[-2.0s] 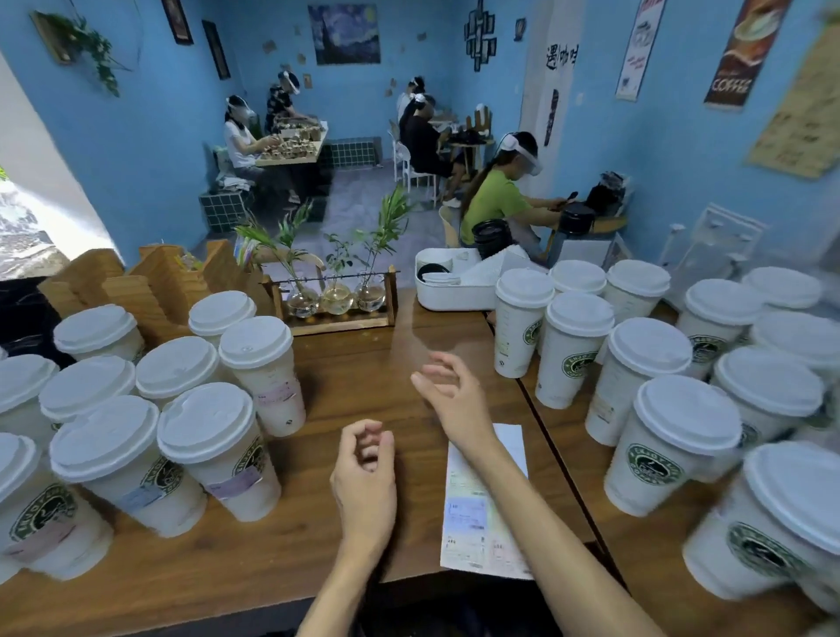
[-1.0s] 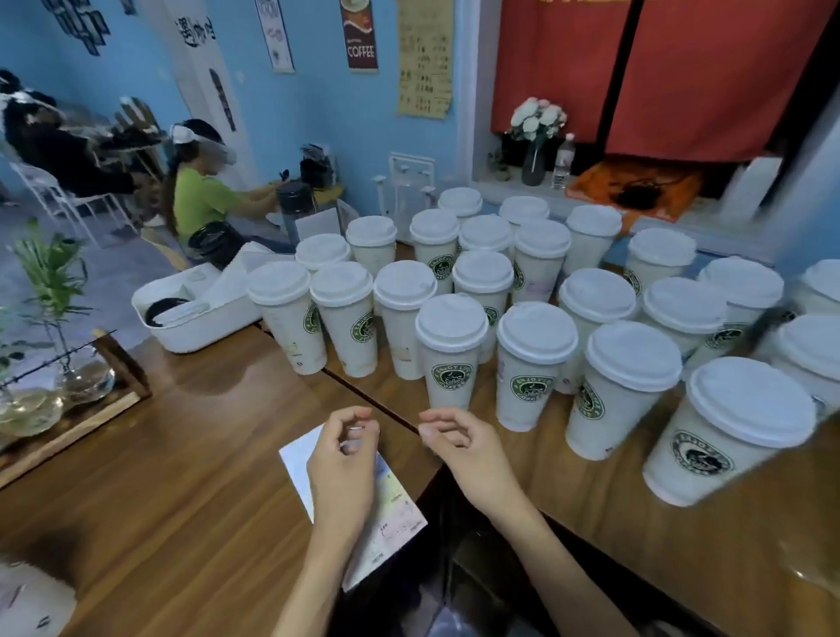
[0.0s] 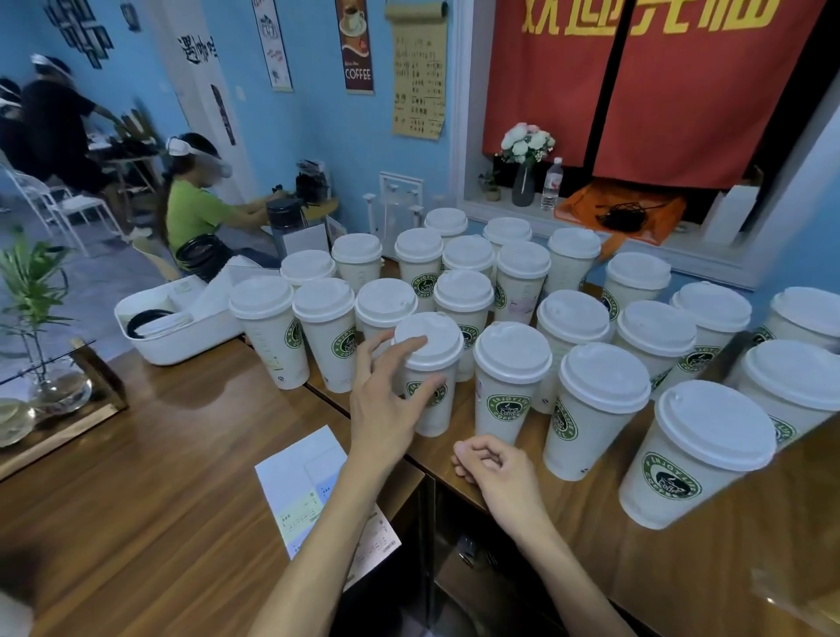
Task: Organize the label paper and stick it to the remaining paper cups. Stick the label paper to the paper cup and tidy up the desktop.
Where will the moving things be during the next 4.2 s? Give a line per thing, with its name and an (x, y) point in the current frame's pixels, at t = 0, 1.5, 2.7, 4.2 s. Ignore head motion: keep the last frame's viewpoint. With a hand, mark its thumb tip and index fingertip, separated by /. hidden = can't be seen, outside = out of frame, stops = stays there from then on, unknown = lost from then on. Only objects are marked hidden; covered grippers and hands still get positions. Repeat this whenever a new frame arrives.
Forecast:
sheet of pastel labels: (319, 506) (319, 506) (314, 530) (298, 542)
white lidded paper cup: (429, 372) (101, 479) (99, 488) (99, 488)
pale green label sticker: (301, 515) hidden (292, 518) (256, 532)
left hand: (441, 376)/(424, 341) (100, 482)/(10, 448) (310, 505)/(291, 473) (261, 511)/(263, 509)
right hand: (456, 447)/(455, 458) (136, 528)/(150, 457) (310, 504)/(294, 476) (270, 509)/(273, 502)

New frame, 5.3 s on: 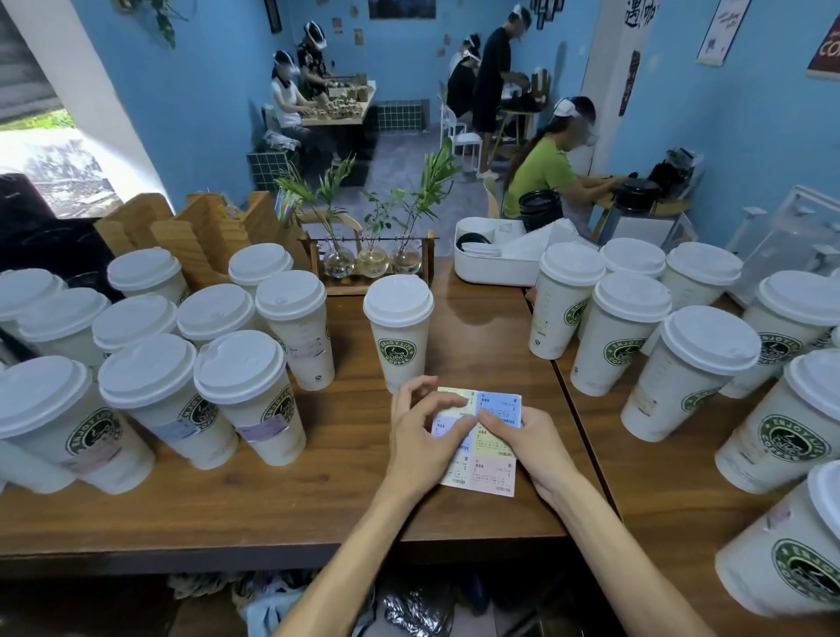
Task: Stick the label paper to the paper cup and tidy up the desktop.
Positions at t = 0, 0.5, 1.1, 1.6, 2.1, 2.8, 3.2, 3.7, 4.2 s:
left hand: (471, 416)/(465, 404) (482, 418)/(473, 402) (481, 418)/(473, 398) (473, 416)/(469, 404) (458, 411)/(464, 409) (468, 414)/(465, 411) (457, 412)/(464, 415) (463, 413)/(458, 382) (466, 411)/(463, 400)
right hand: (481, 412)/(476, 408) (486, 413)/(475, 408) (489, 411)/(480, 406) (487, 409)/(473, 415) (479, 418)/(470, 422) (481, 414)/(466, 419) (479, 406)/(461, 419) (480, 411)/(472, 432) (479, 415)/(469, 414)

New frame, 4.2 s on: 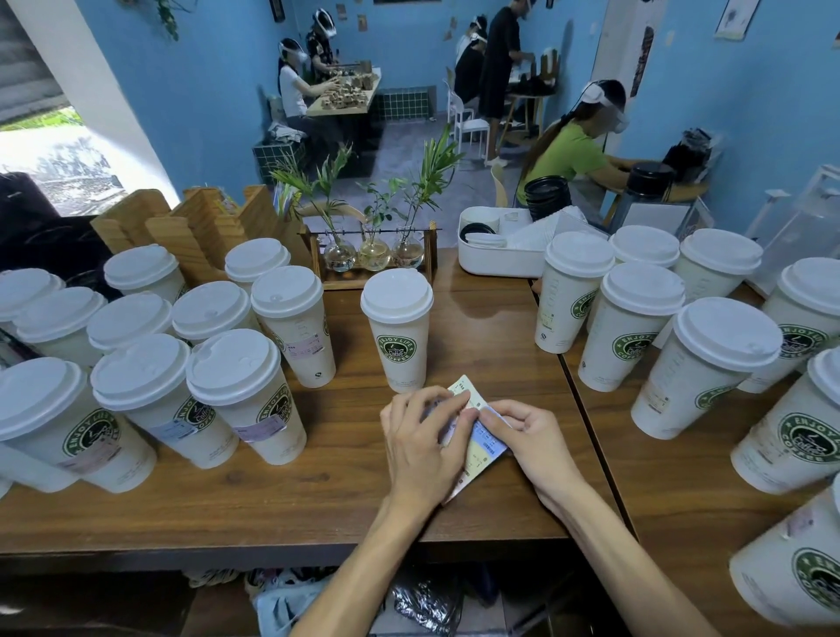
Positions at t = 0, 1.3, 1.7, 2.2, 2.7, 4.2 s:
sheet of pastel labels: (475, 443) (474, 447) (470, 451) (480, 452) (493, 446) (493, 446)
pale green label sticker: (463, 391) (474, 406) (450, 398) (436, 403) (423, 398) (394, 363)
left hand: (467, 409)/(464, 398) (458, 404)/(464, 411) (440, 389)/(449, 399) (420, 389)/(427, 405) (420, 399)/(434, 404) (387, 363)/(359, 341)
right hand: (481, 413)/(471, 411) (475, 428)/(466, 425) (485, 413)/(475, 411) (473, 414)/(476, 400) (431, 403)/(432, 400) (412, 364)/(419, 364)

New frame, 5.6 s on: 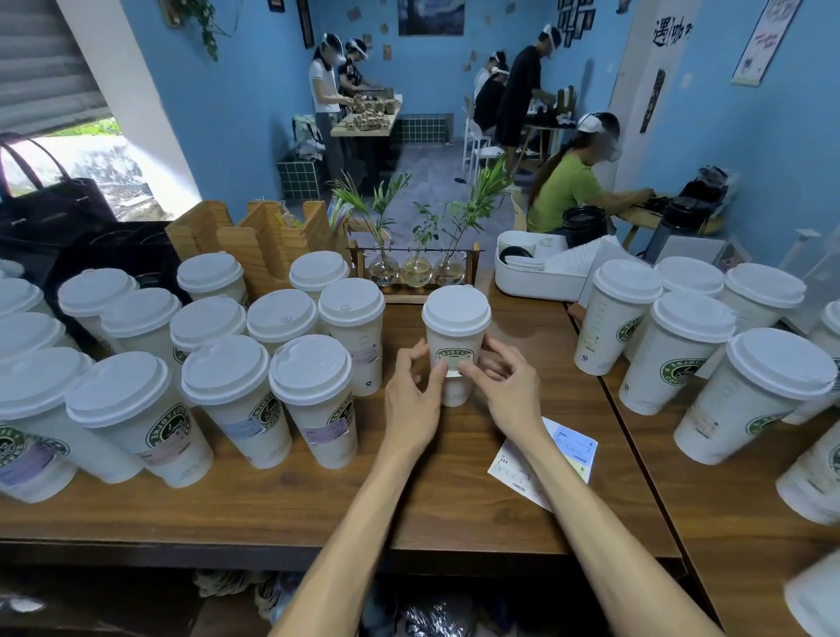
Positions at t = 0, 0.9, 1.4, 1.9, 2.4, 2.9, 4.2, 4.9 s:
white lidded paper cup: (455, 343) (454, 343) (454, 326) (433, 301) (438, 290) stops
pale green label sticker: (454, 365) (453, 360) (458, 341) (435, 315) stops
left hand: (444, 363)/(432, 354) (438, 359)/(424, 333) (429, 375)/(421, 347) (429, 375)/(422, 372) (498, 337)/(496, 327) (684, 398)/(688, 380) outside outside
right hand: (462, 367)/(482, 336) (474, 364)/(479, 347) (442, 377)/(467, 339) (416, 345)/(450, 316) (528, 312)/(541, 300) (690, 404)/(715, 393) outside outside

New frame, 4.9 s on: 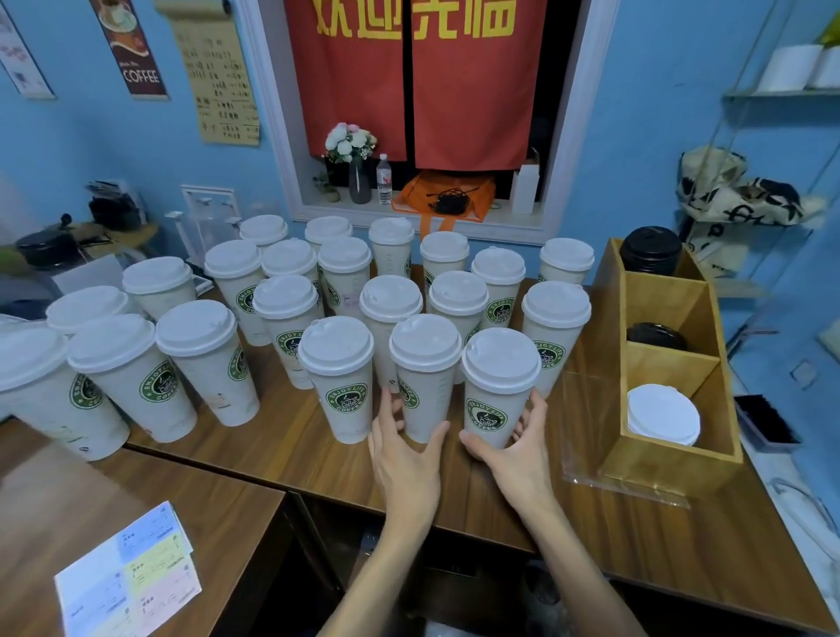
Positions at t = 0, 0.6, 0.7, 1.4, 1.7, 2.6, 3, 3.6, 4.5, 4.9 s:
sheet of pastel labels: (127, 578) (127, 578) (127, 578) (127, 578) (127, 578) (127, 578) (127, 578) (127, 578) (161, 590) outside
white lidded paper cup: (425, 376) (433, 381) (431, 373) (98, 319) outside outside outside outside outside outside
white lidded paper cup: (496, 389) (508, 390) (512, 385) (279, 267) outside outside outside outside outside outside
left hand: (447, 423)/(385, 383) (465, 427)/(408, 393) (464, 423)/(405, 387) (198, 366)/(75, 345) outside outside outside outside (128, 587)/(81, 552) outside
right hand: (458, 442)/(514, 384) (472, 438)/(508, 395) (475, 435)/(511, 389) (235, 370)/(273, 278) outside outside outside outside (121, 600)/(117, 560) (63, 611)/(64, 577)

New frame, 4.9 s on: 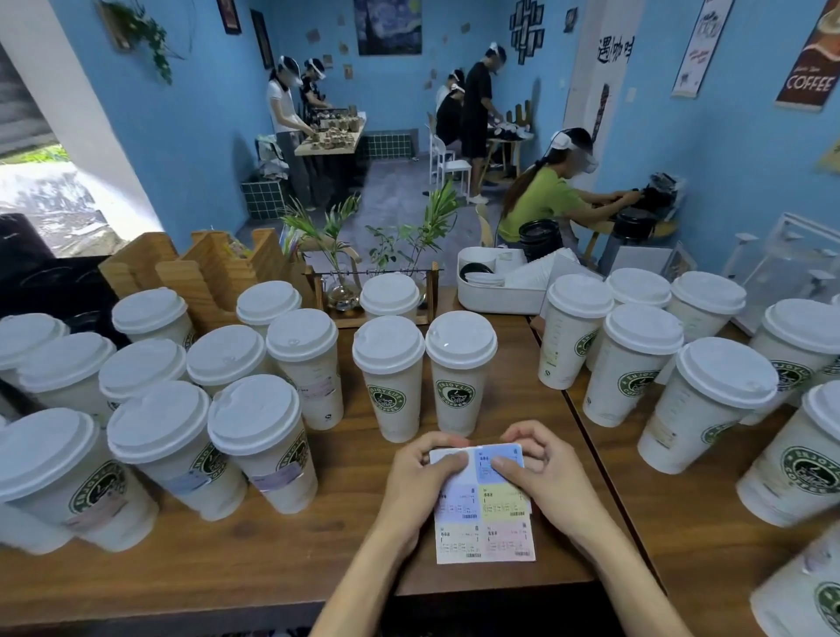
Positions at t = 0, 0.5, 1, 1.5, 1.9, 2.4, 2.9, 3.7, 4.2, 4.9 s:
sheet of pastel labels: (482, 504) (452, 502) (454, 509) (463, 518) (460, 516) (455, 514) (455, 515) (451, 489) (451, 491) (456, 516)
left hand: (465, 457)/(470, 452) (447, 443)/(452, 455) (447, 444)/(460, 454) (455, 444)/(455, 462) (455, 444)/(453, 464) (456, 442)/(453, 460) (459, 443)/(458, 461) (426, 431)/(433, 443) (438, 453)/(445, 445) (464, 453)/(464, 456)
right hand: (492, 466)/(505, 448) (457, 457)/(475, 450) (453, 456)/(456, 447) (458, 453)/(454, 459) (466, 454)/(456, 461) (461, 449)/(457, 456) (462, 448)/(460, 456) (463, 466)/(460, 456) (467, 466)/(462, 464) (460, 477)/(456, 479)

